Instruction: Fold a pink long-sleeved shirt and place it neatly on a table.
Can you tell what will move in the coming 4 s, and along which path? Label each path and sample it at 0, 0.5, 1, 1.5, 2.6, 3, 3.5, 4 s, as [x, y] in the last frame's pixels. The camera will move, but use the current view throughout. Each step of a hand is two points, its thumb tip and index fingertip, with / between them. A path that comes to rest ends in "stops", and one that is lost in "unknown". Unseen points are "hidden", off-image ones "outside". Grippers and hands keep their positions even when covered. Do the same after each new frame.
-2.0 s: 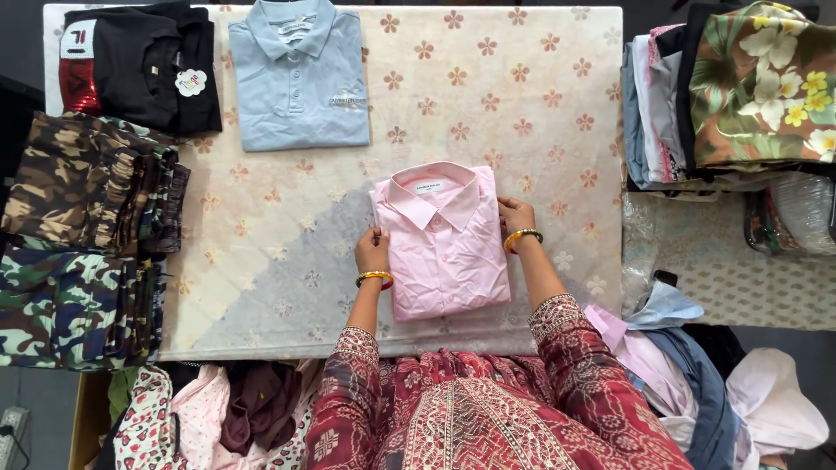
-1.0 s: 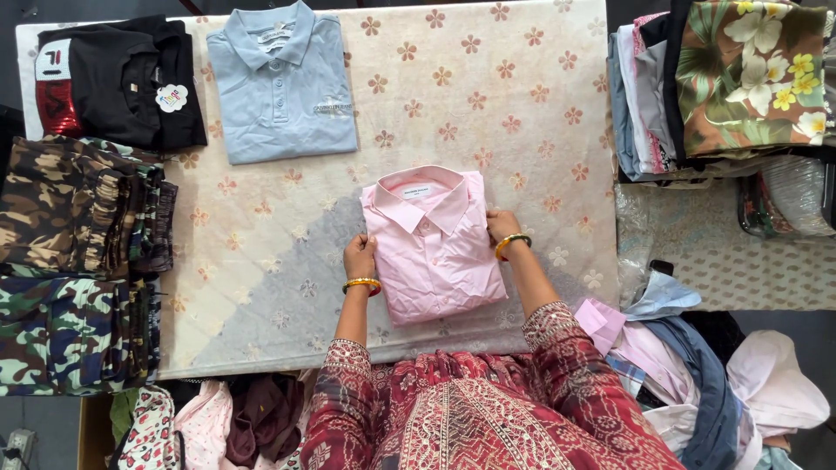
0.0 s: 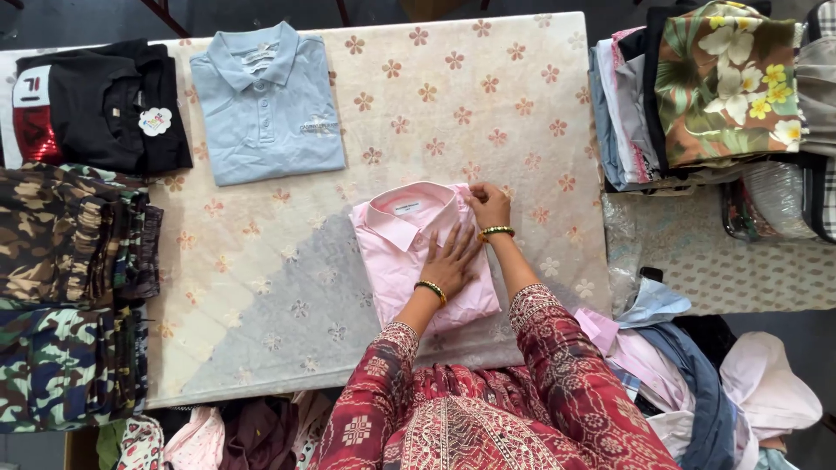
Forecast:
left hand: [478, 275]/[480, 237] [477, 320]/[483, 285] [385, 282]/[379, 262] [364, 252]/[363, 239] [411, 254]/[385, 221] [395, 320]/[377, 293] [401, 304]/[382, 275] [435, 310]/[426, 285]
right hand: [467, 198]/[471, 191] [466, 201]/[474, 186] [417, 279]/[415, 258] [401, 308]/[390, 281] [421, 246]/[434, 206] [453, 304]/[460, 270] [422, 315]/[423, 277] [479, 269]/[495, 242]

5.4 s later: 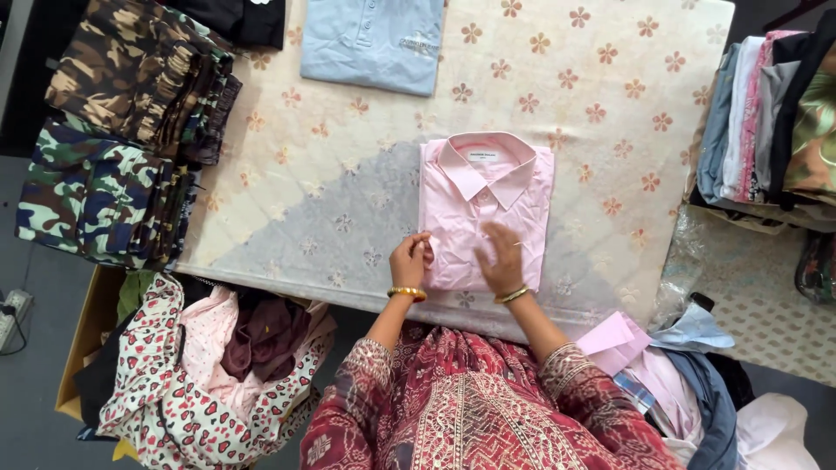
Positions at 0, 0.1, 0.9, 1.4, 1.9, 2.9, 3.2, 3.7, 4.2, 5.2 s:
left hand: [422, 243]/[426, 235] [425, 241]/[427, 236] [435, 249]/[433, 255] [417, 251]/[415, 256] [423, 266]/[419, 275] [424, 198]/[418, 203] [436, 193]/[430, 173] [464, 190]/[447, 150] [464, 196]/[449, 155] [446, 271]/[442, 240]
right hand: [477, 245]/[488, 222] [466, 255]/[475, 232] [463, 259]/[469, 236] [464, 261]/[470, 237] [463, 260]/[468, 236] [464, 260]/[466, 239] [486, 236]/[495, 217] [499, 183]/[531, 149] [498, 188]/[527, 151] [478, 276]/[503, 243]

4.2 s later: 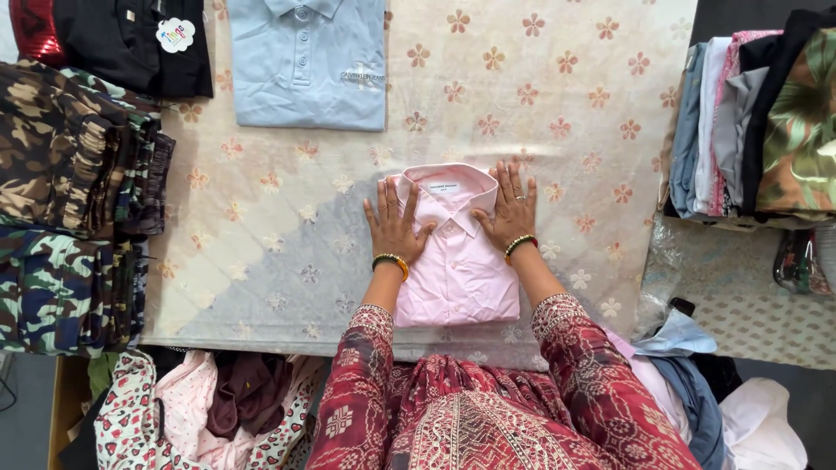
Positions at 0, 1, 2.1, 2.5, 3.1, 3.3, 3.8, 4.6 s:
folded pink collared shirt: [453, 245] [453, 245] [460, 266] [458, 267] [464, 204] [467, 143] [466, 67] [466, 67]
left hand: [435, 222]/[414, 183] [425, 301]/[416, 272] [395, 240]/[372, 217] [408, 223]/[393, 214] [404, 147]/[396, 135] [398, 66]/[400, 51] outside outside
right hand: [470, 210]/[497, 167] [457, 306]/[479, 271] [520, 241]/[536, 226] [507, 229]/[513, 212] [521, 146]/[527, 137] [533, 74]/[537, 64] outside [476, 27]/outside

